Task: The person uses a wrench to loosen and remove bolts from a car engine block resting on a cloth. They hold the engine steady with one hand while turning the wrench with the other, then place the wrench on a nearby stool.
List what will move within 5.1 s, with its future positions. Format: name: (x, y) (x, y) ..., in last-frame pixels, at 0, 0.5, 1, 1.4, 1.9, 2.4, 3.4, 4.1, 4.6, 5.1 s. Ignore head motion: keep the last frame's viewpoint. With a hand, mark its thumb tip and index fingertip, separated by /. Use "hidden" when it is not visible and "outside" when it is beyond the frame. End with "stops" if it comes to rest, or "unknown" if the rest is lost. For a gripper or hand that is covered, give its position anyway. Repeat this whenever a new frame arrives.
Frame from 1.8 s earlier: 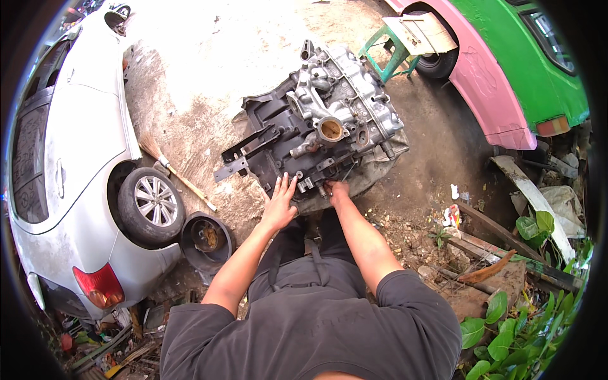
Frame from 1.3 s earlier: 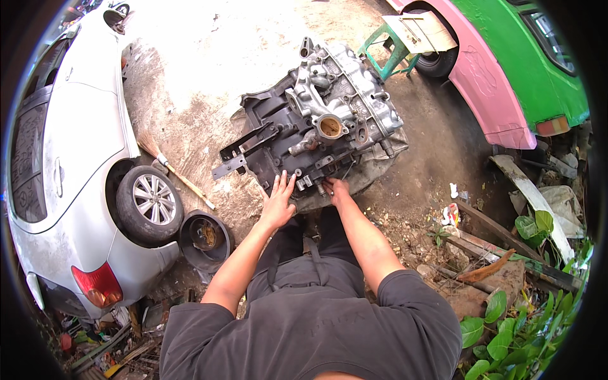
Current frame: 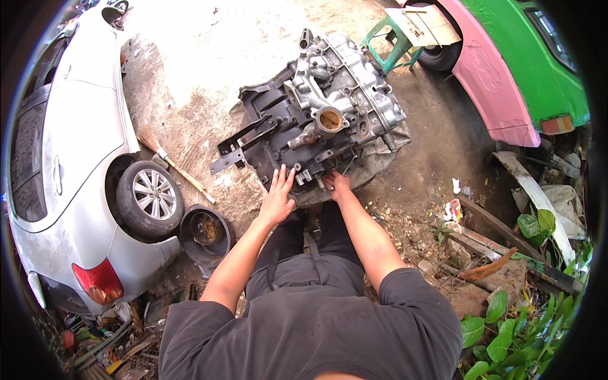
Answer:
silver combination wrench: (349, 166) (347, 166) (347, 167) (352, 168) (371, 163) (363, 156) (401, 175) (466, 173) (500, 156) (501, 119)
small dark bolt: hidden hidden hidden hidden hidden hidden (376, 186) (445, 174) (487, 157) (489, 120)
right hand: (331, 172)/(332, 171) (330, 172)/(333, 170) (330, 173)/(329, 172) (332, 179)/(339, 173) (356, 171)/(362, 168) (348, 164)/(354, 162) (373, 183)/(384, 185) (440, 175)/(449, 182) (478, 158)/(486, 164) (482, 122)/(490, 127)

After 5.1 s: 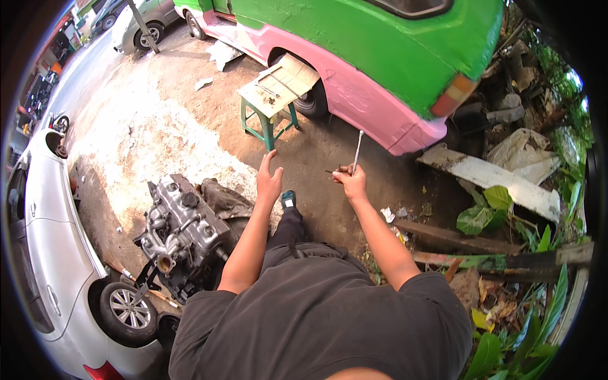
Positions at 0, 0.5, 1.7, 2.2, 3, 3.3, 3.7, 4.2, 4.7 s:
silver combination wrench: (357, 153) (324, 93) (267, 94) stops
L-shaped socket wrench: (267, 91) (267, 91) (267, 91) (272, 91) (269, 94) (274, 87) (270, 83) (247, 137) (245, 170)
small dark bolt: (330, 172) (305, 108) (275, 102) (275, 104) (275, 104) (275, 104) (275, 104) hidden hidden
left hand: (279, 169)/(274, 152) (265, 122)/(260, 111) (263, 125)/(258, 120) (265, 122)/(258, 116) (264, 126)/(256, 119) (262, 125)/(254, 119) (250, 134)/(237, 128) (254, 214)/(235, 220) (266, 276)/(248, 284)
right hand: (335, 172)/(348, 171) (312, 114)/(323, 110) (279, 110)/(281, 105) (284, 110)/(286, 106) (281, 108)/(283, 104) (285, 105)/(291, 102) (285, 96)/(281, 95) (265, 135)/(255, 137) (244, 163)/(236, 175)

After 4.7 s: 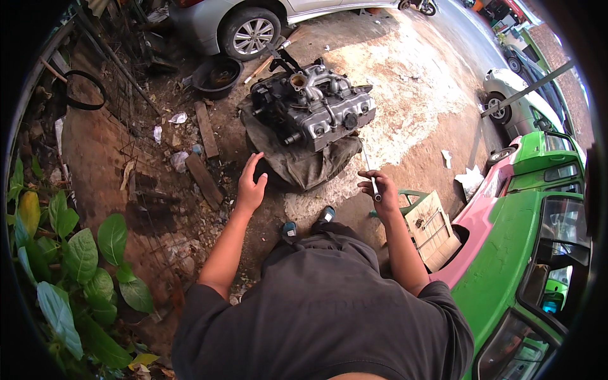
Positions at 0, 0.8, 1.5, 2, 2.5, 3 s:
L-shaped socket wrench: (372, 180) (361, 132) (326, 136) (319, 133) stops
left hand: (265, 174)/(262, 154) (260, 155)/(252, 139) (241, 114)/(246, 102) (236, 105)/(241, 92) (232, 111)/(236, 97) (245, 99)/(253, 86)
right hand: (377, 181)/(368, 172) (357, 136)/(353, 135) (321, 144)/(325, 137) (315, 144)/(321, 138) (317, 145)/(319, 136) (317, 149)/(322, 138)

